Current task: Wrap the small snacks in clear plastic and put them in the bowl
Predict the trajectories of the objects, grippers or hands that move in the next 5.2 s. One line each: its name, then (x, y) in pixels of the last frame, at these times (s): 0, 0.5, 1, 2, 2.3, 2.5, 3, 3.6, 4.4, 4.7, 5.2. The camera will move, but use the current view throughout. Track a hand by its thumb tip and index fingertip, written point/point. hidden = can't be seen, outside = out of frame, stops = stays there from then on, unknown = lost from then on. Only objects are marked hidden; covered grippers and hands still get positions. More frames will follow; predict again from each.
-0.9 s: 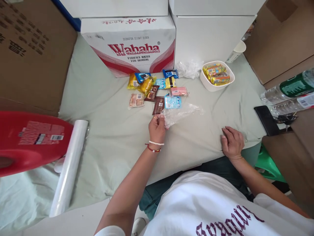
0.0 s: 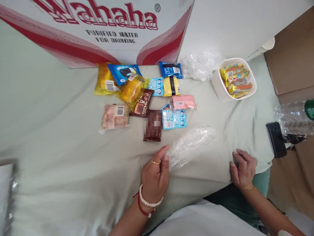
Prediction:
clear plastic wrap sheet: (190, 145) (187, 149) (191, 187) (195, 175) (190, 165) (199, 173) (192, 175) (190, 167) (189, 166) (184, 168) (184, 168)
left hand: (165, 158)/(166, 145) (168, 155)/(162, 156) (192, 182)/(175, 172) (196, 184)/(181, 146) (189, 171)/(181, 149) (185, 168)/(179, 159) (184, 171)/(174, 162) (173, 158)/(165, 141) (171, 170)/(165, 153) (166, 181)/(153, 164) (168, 181)/(155, 164)
right hand: (231, 162)/(233, 153) (233, 161)/(232, 152) (202, 203)/(204, 185) (201, 178)/(198, 170) (196, 179)/(191, 167) (206, 175)/(202, 165) (210, 174)/(206, 166) (212, 174)/(206, 166) (215, 170)/(207, 166) (216, 169)/(209, 166) (205, 187)/(194, 175)

